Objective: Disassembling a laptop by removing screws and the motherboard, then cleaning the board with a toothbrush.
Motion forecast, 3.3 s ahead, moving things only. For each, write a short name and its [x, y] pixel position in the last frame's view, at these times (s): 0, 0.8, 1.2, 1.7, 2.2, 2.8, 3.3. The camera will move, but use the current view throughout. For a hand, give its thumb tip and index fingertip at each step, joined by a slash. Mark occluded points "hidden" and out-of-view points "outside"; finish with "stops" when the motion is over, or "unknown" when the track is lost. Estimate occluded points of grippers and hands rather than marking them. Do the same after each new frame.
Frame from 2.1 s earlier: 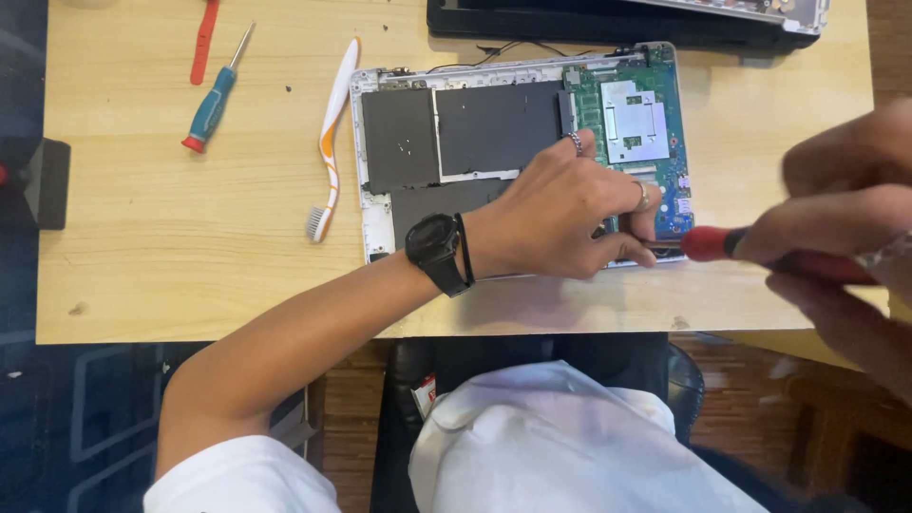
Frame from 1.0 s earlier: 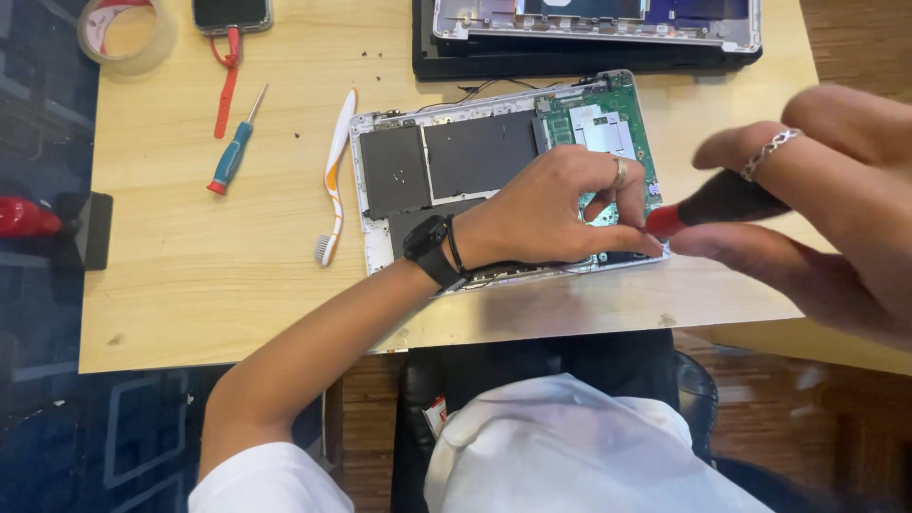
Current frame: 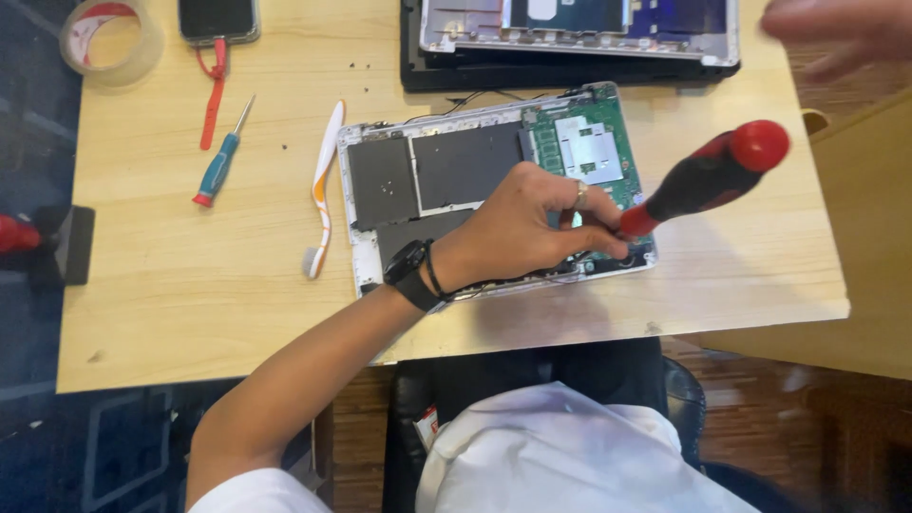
large red and black screwdriver: [648, 214] [650, 204] [676, 221] [665, 221] [717, 216] [732, 221] [685, 234]
left hand: [626, 250]/[624, 242] [633, 259]/[607, 237] [629, 257]/[622, 247] [605, 265]/[609, 245] [590, 255]/[579, 251] [575, 244]/[580, 244] [581, 243]/[580, 250]
right hand: [845, 149]/[777, 22] [709, 209]/[692, 135] [684, 241]/[720, 195] [674, 210]/[706, 181] [760, 183]/[772, 207] [803, 189]/[811, 172] [735, 227]/[742, 193]

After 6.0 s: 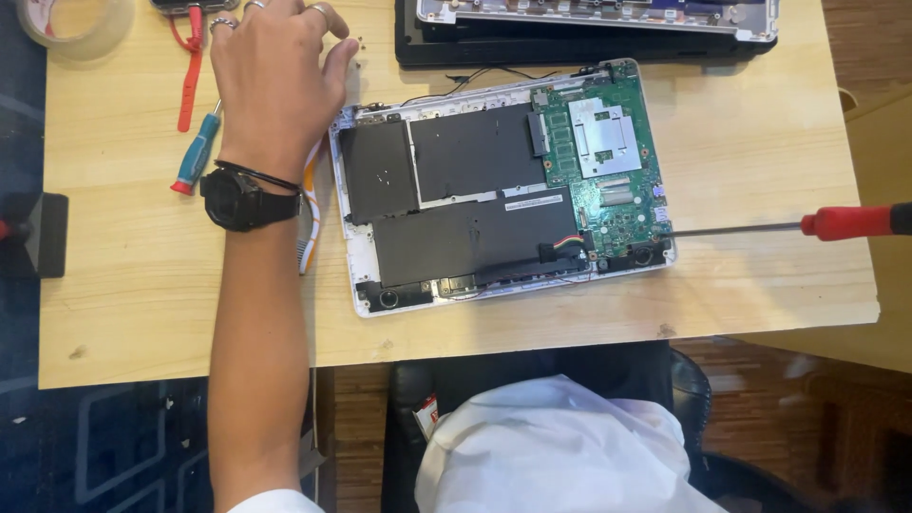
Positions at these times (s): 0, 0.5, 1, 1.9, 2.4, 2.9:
large red and black screwdriver: hidden hidden [782, 240] [757, 243] [766, 229] [756, 246]
left hand: [351, 43]/[335, 43] [356, 43]/[342, 46] [700, 282]/[746, 238] [712, 265]/[714, 253] [710, 267]/[716, 248] [706, 284]/[697, 253]

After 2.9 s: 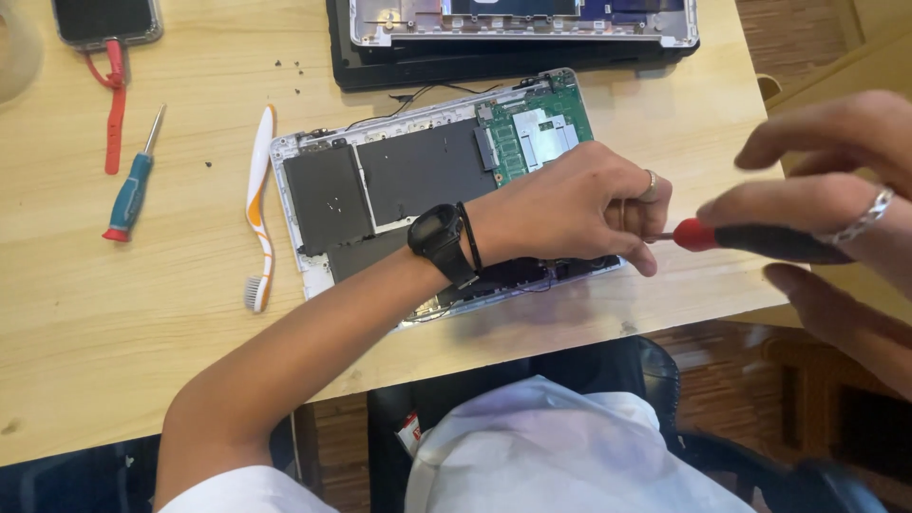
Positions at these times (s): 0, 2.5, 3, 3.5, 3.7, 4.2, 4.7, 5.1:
large red and black screwdriver: [701, 234] hidden [789, 219] [728, 197] [727, 197] [716, 187] stops
left hand: [661, 273]/[649, 244] [252, 9]/[255, 27] [179, 62]/[153, 66] outside/[141, 50] [355, 39]/[326, 55] [537, 209]/[543, 174] [521, 196]/[547, 160] [521, 195]/[548, 161]

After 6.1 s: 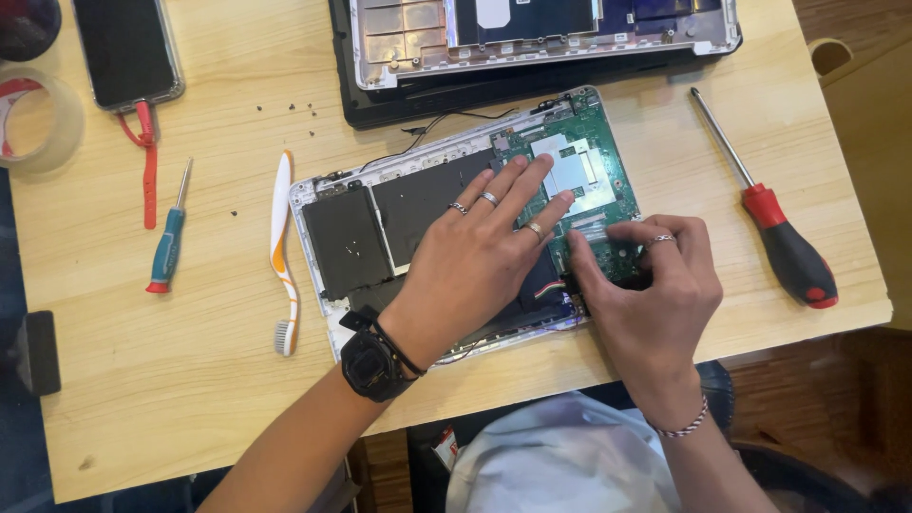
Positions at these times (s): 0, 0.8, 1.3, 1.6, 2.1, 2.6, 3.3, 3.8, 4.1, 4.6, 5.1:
left hand: [536, 233]/[566, 197] [545, 231]/[545, 181] [521, 218]/[523, 179] [507, 201]/[499, 165] [497, 206]/[496, 172] [514, 185]/[494, 173] [508, 176]/[482, 140] [503, 175]/[480, 144] [507, 177]/[486, 147] [509, 179]/[492, 146] [539, 229]/[532, 224]
right hand: [578, 230]/[614, 230] [593, 257]/[622, 242] [613, 273]/[600, 258] [641, 267]/[622, 230] [623, 250]/[642, 214] [656, 243]/[641, 216] [683, 242]/[649, 221] [666, 232]/[644, 231] [588, 284]/[601, 261] [651, 227]/[650, 199] [624, 212]/[612, 220]

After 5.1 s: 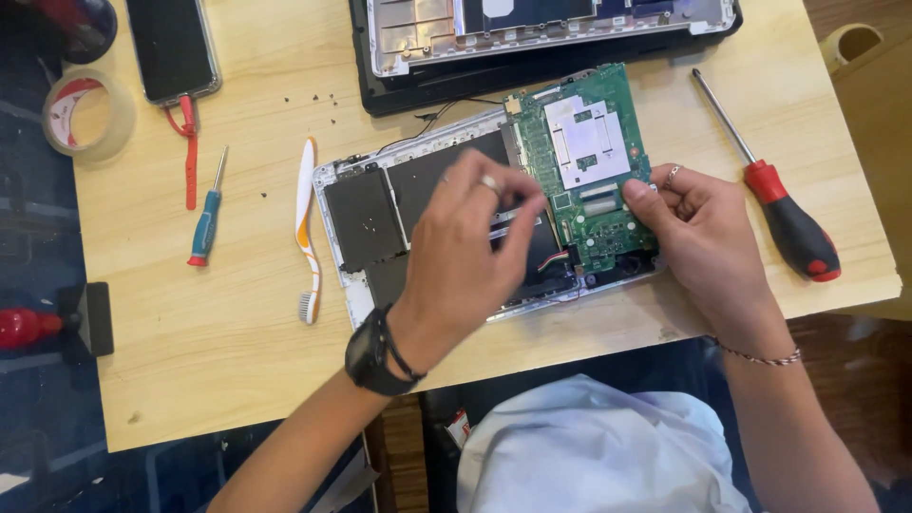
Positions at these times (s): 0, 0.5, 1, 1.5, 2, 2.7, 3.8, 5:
green motherboard: [587, 165] [590, 169] [589, 165] [592, 166] [592, 166] [597, 164] [654, 143] [490, 99]
left hand: [540, 199]/[534, 195] [570, 254]/[564, 267] [562, 252]/[552, 271] [565, 251]/[559, 266] [564, 254]/[559, 265] [556, 256]/[552, 274] [553, 252]/[555, 260] [430, 42]/[441, 58]
right hand: [625, 186]/[614, 196] [627, 187]/[617, 196] [625, 186]/[621, 204] [629, 181]/[640, 215] [628, 185]/[630, 210] [636, 181]/[643, 217] [692, 164]/[690, 190] [671, 141]/[618, 167]

